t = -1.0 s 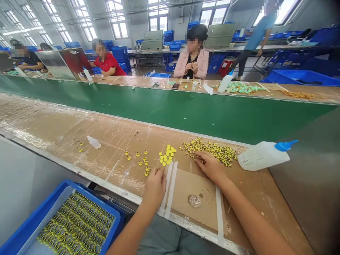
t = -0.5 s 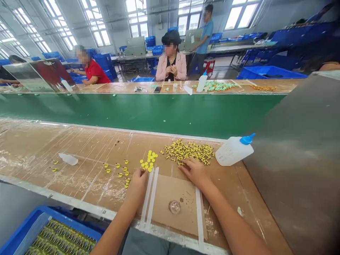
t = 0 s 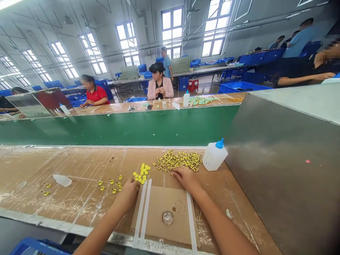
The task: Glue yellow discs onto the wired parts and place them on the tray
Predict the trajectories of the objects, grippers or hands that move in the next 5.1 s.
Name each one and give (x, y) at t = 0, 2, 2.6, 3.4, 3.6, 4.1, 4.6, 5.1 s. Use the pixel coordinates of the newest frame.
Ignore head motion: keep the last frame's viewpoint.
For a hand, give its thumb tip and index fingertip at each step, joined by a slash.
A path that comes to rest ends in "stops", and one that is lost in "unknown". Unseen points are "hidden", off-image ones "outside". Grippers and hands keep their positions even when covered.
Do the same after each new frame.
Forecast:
yellow disc: hidden hidden (157, 232) outside (150, 243) (146, 204) stops
yellow and black wired part: hidden hidden hidden hidden hidden (175, 182) (168, 206) (163, 211)
left hand: (136, 187)/(141, 187) outside (157, 237)/(154, 229) outside (150, 244)/(148, 236) (145, 207)/(144, 202) (147, 207)/(146, 202) (147, 208)/(147, 202)
right hand: (174, 172)/(173, 173) (183, 164)/(185, 162) (183, 165)/(185, 164) (177, 170)/(177, 167) (177, 175)/(177, 172) (175, 183)/(173, 181) (173, 209)/(168, 204) (170, 214)/(163, 209)

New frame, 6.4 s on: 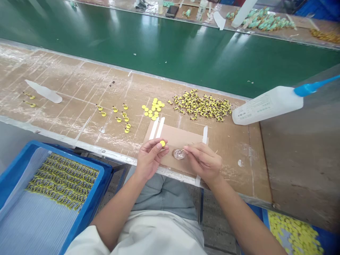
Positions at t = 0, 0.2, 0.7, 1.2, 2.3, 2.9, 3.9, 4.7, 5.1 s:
yellow and black wired part: (183, 150) (186, 149) (189, 154) (178, 158) (175, 158) (179, 162) (177, 161) (170, 173) (144, 177)
left hand: (161, 144)/(161, 139) (162, 146)/(161, 140) (170, 158)/(172, 152) (169, 158)/(173, 151) (169, 160)/(172, 153) (172, 161)/(174, 154) (171, 164)/(170, 155) (168, 171)/(165, 164) (162, 170)/(158, 162)
right hand: (188, 153)/(185, 149) (190, 151)/(191, 147) (191, 159)/(194, 154) (183, 164)/(188, 158) (181, 164)/(183, 159) (183, 165)/(185, 162) (180, 167)/(181, 163) (179, 170)/(176, 169) (171, 168)/(166, 167)

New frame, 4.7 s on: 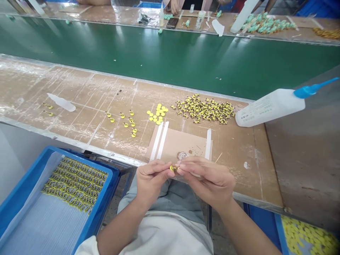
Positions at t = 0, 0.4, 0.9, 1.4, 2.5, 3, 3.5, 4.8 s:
yellow disc: (172, 168) (165, 167) (159, 169) (157, 171) (141, 151) (139, 144) (137, 139) (137, 139)
yellow and black wired part: (175, 169) (167, 167) (162, 168) (161, 169) (144, 150) (136, 139) stops
left hand: (174, 172)/(170, 166) (168, 171)/(164, 164) (160, 172)/(158, 165) (160, 175)/(158, 166) (139, 164)/(138, 154) unknown
right hand: (184, 171)/(181, 169) (177, 169)/(172, 168) (168, 170)/(167, 166) (166, 170)/(166, 166) (145, 149)/(147, 146) (135, 140)/(136, 138) (158, 120)/(159, 121) (172, 160)/(168, 137)

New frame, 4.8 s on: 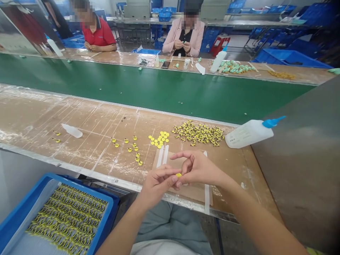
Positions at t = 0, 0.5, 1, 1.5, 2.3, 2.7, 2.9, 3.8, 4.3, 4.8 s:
yellow disc: (178, 175) (190, 198) (195, 214) (192, 209) (165, 170) (168, 172) (168, 171) (172, 170) stops
yellow and black wired part: hidden hidden hidden hidden (192, 144) (197, 148) (203, 152) (193, 173) (190, 175) (189, 176)
left hand: (177, 177)/(182, 171) (190, 206)/(194, 196) (199, 219)/(204, 214) (196, 216)/(195, 207) (166, 173)/(164, 165) (169, 175)/(165, 168) (169, 174)/(165, 167) (173, 173)/(172, 166) stops
right hand: (178, 186)/(171, 161) (189, 206)/(180, 185) (199, 216)/(187, 196) (196, 212)/(184, 188) (193, 146)/(190, 142) (197, 149)/(196, 148) (206, 154)/(201, 149) (194, 176)/(195, 171) (194, 176)/(193, 173) (192, 178)/(191, 175)

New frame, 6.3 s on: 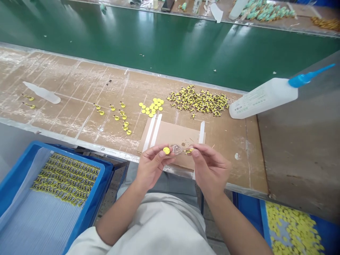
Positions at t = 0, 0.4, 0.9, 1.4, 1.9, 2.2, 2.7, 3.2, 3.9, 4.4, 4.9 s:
yellow disc: (166, 150) (174, 158) (174, 159) (173, 159) (173, 159) (172, 159) (173, 160) (173, 160) (171, 161) (169, 160) (167, 157)
yellow and black wired part: (188, 151) (183, 158) (180, 159) (178, 159) (177, 159) (176, 160) (176, 160) (177, 161) (174, 160) (172, 159) (171, 157)
left hand: (165, 152)/(166, 145) (172, 159)/(175, 151) (172, 160)/(175, 152) (172, 160)/(174, 153) (172, 159)/(174, 152) (172, 161)/(173, 153) (173, 162)/(174, 154) (173, 160)/(174, 154) (172, 163)/(171, 154) (169, 161)/(170, 154) (167, 158)/(168, 151)
right hand: (193, 152)/(194, 147) (188, 159)/(189, 155) (186, 162)/(188, 158) (184, 162)/(186, 157) (182, 162)/(184, 158) (182, 163)/(183, 158) (182, 163)/(184, 160) (182, 163)/(184, 159) (179, 164)/(180, 161) (178, 160)/(176, 157) (176, 158)/(172, 155)

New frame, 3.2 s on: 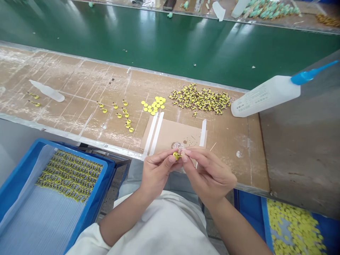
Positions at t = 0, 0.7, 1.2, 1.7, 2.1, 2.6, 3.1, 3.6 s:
yellow disc: (176, 155) (173, 156) (172, 155) (170, 153) (169, 152) (169, 153) (163, 157) (156, 159)
yellow and black wired part: (180, 156) (177, 155) (175, 154) (173, 152) (172, 151) (171, 151) (166, 155) (159, 157)
left hand: (175, 156)/(176, 150) (174, 158)/(174, 150) (171, 157)/(172, 149) (170, 153)/(171, 147) (168, 152)/(171, 148) (168, 152)/(170, 148) (165, 164)/(159, 151) (158, 164)/(152, 157)
right hand: (185, 158)/(187, 154) (182, 159)/(183, 155) (181, 155)/(179, 152) (178, 153)/(175, 150) (178, 153)/(175, 149) (175, 151)/(174, 146) (170, 154)/(170, 149) (163, 157)/(163, 153)

